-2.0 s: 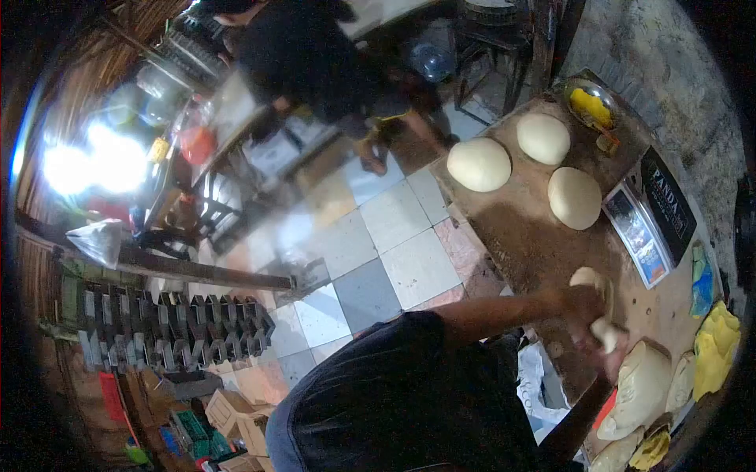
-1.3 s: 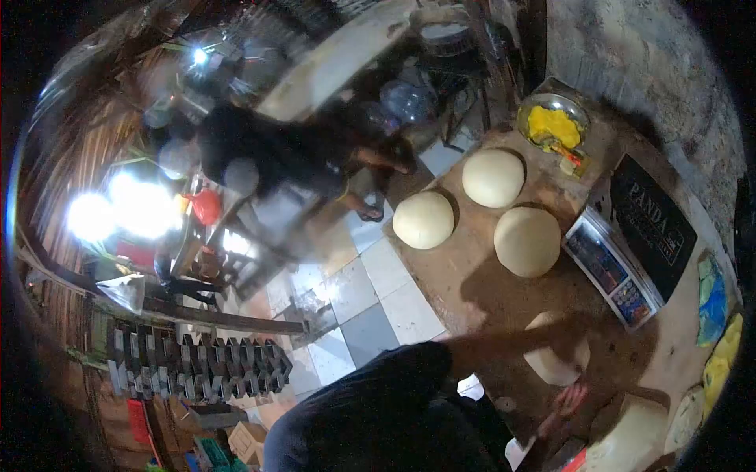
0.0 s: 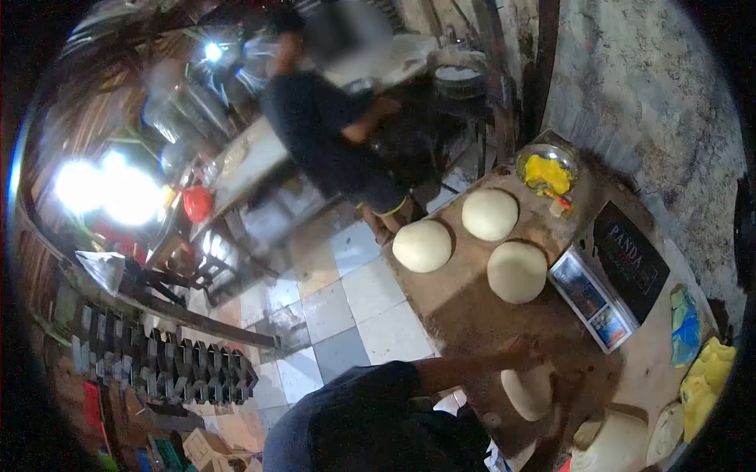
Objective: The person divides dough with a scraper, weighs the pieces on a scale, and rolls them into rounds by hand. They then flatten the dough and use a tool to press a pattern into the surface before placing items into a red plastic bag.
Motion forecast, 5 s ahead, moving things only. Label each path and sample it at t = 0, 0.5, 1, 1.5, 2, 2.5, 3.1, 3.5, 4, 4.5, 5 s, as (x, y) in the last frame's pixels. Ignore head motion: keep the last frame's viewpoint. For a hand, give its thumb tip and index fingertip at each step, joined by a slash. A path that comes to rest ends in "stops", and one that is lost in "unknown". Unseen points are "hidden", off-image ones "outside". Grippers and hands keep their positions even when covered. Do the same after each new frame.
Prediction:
smooth round dough ball: (528, 389) (545, 376) (542, 394) (532, 393) (511, 394) (529, 376) (502, 380) (501, 372) (534, 358) (520, 364) (510, 378)
left hand: (534, 363)/(536, 352) (553, 367)/(551, 359) (500, 415)/(506, 402) (535, 388)/(545, 367) (523, 392)/(535, 358) (538, 380)/(550, 345) (508, 370)/(517, 337) (491, 361)/(492, 333) (533, 359)/(531, 330) (531, 357)/(538, 323) (504, 376)/(503, 347)
right hand: (559, 396)/(571, 388) (542, 394)/(554, 387) (533, 397)/(546, 384) (551, 388)/(560, 377) (544, 371)/(549, 361) (515, 387)/(524, 379) (502, 361)/(510, 348) (520, 356)/(527, 344) (524, 345)/(527, 335) (547, 333)/(548, 324) (546, 354)/(546, 348)

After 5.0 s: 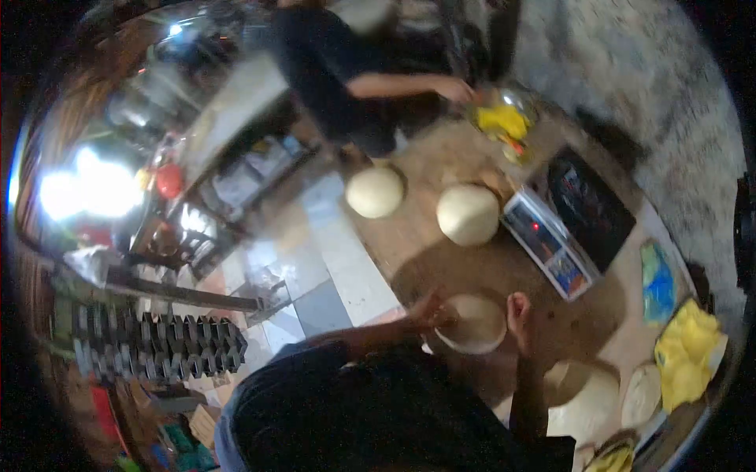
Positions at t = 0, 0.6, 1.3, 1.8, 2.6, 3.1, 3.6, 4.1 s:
smooth round dough ball: (471, 323) (445, 263) (433, 157) stops
pale dough portion: hidden outside outside outside outside (463, 351) (482, 316) (465, 319)
left hand: (455, 319)/(456, 290) (415, 263)/(420, 229) (384, 206)/(380, 190) (511, 289)/(519, 271) (496, 302)/(501, 292) (385, 292)/(384, 289) (480, 350)/(506, 332) (468, 316)/(470, 296)
right hand: (506, 299)/(507, 294) (476, 243)/(468, 238) (443, 338)/(448, 338) outside outside (412, 367)/(431, 354) (510, 348)/(524, 342) (474, 342)/(485, 333)

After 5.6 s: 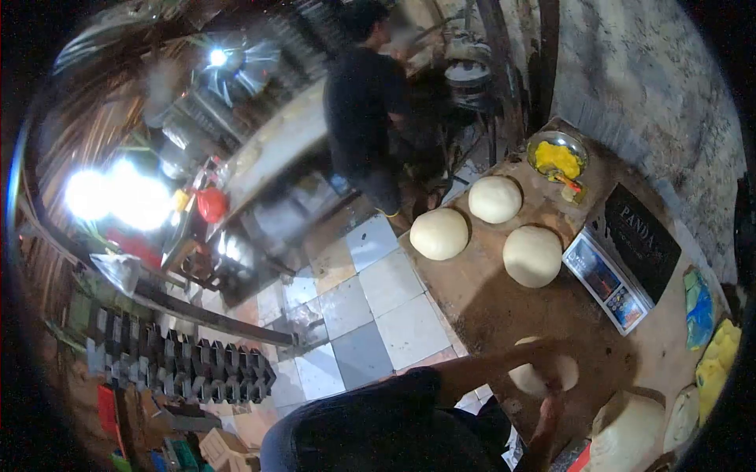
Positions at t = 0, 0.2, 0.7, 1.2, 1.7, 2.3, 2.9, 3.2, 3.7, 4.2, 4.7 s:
pale dough portion: (543, 368) (501, 391) (530, 389) (557, 360) (513, 380) (531, 394) (563, 358) (541, 378) (557, 376) (571, 348) (552, 359)
left hand: (555, 368)/(559, 348) (520, 390)/(529, 369) (515, 403)/(525, 387) (581, 334)/(579, 320) (528, 363)/(524, 359) (539, 394)/(543, 387) (590, 354)/(591, 339) (551, 363)/(552, 348) (529, 407)/(551, 390) (573, 342)/(589, 311) (552, 362)/(571, 326)
right hand: (545, 381)/(548, 375) (521, 391)/(524, 383) (532, 409)/(534, 401) (586, 378)/(587, 369) (530, 396)/(537, 385) (532, 412)/(547, 394) (563, 388)/(582, 383) (544, 388)/(558, 382) (545, 396)/(545, 381) (594, 324)/(603, 319) (583, 346)/(587, 342)

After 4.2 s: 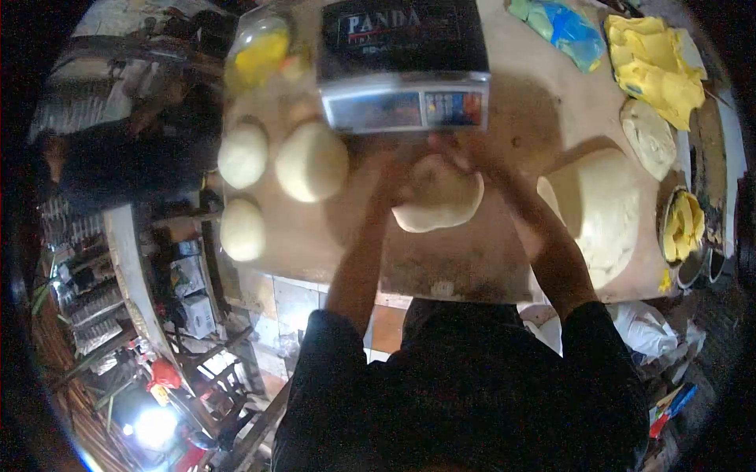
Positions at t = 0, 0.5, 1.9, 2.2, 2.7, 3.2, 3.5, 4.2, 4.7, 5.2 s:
pale dough portion: (438, 195) (429, 226) (424, 259) (420, 214) (416, 217) (421, 243) (402, 224) (335, 226) hidden hidden
left hand: (433, 189)/(418, 146) (427, 236)/(410, 186) (393, 279)/(373, 254) (393, 245)/(374, 212) (399, 226)/(364, 192) (400, 269)/(362, 251) (371, 257)/(350, 236) (261, 324)/(242, 311) (243, 342)/(240, 335) (291, 395)/(296, 396)
right hand: (430, 163)/(440, 140) (445, 189)/(450, 173) (430, 230)/(436, 223) (436, 220)/(438, 214) (406, 172)/(405, 165) (427, 204)/(432, 187) (411, 185)/(400, 188) (341, 232)/(360, 217) (244, 305)/(245, 289) (189, 355)/(187, 350)

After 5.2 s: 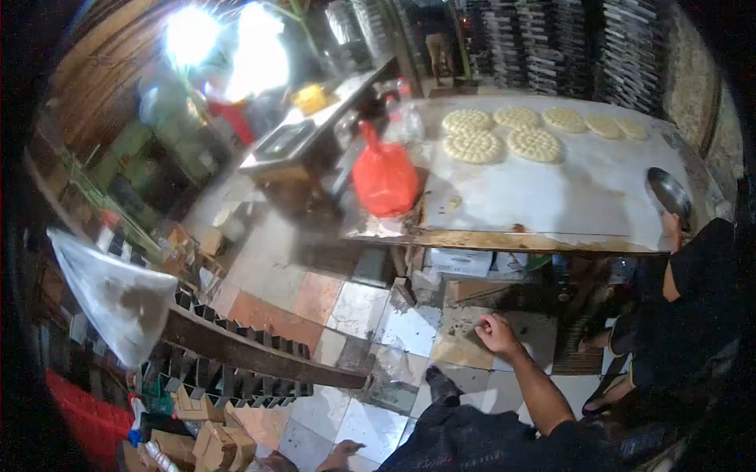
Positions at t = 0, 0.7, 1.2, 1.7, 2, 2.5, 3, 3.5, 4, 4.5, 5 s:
left hand: (361, 436)/(359, 441) (431, 258)/(425, 255) (515, 223)/(511, 208) (519, 222)/(514, 212) (513, 225)/(507, 215) (523, 219)/(514, 209) (529, 209)/(522, 200) (524, 205)/(515, 199) (483, 230)/(480, 229) (334, 329)/(353, 328) (329, 371)/(344, 380)
right hand: (479, 327)/(483, 315) (541, 214)/(544, 214) (568, 184)/(568, 184) (564, 190)/(565, 188) (562, 187)/(563, 183) (573, 186)/(572, 186) (586, 184)/(585, 181) (586, 183)/(585, 181) (583, 196)/(583, 194) (512, 222)/(517, 219) (490, 215)/(495, 212)

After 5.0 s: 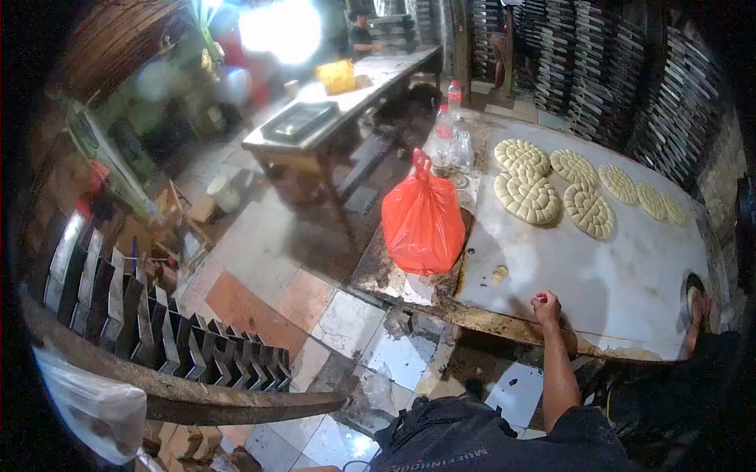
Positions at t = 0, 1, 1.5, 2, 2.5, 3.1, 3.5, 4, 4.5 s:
left hand: outside (386, 465)/(396, 460) outside/(385, 466) outside/(398, 467) (396, 471)/(406, 462) (383, 470)/(388, 457) outside/(399, 462) outside/(375, 464) outside/(417, 464)
right hand: (533, 297)/(539, 294) (560, 298)/(560, 298) (559, 301)/(560, 300) (558, 301)/(560, 299) stops

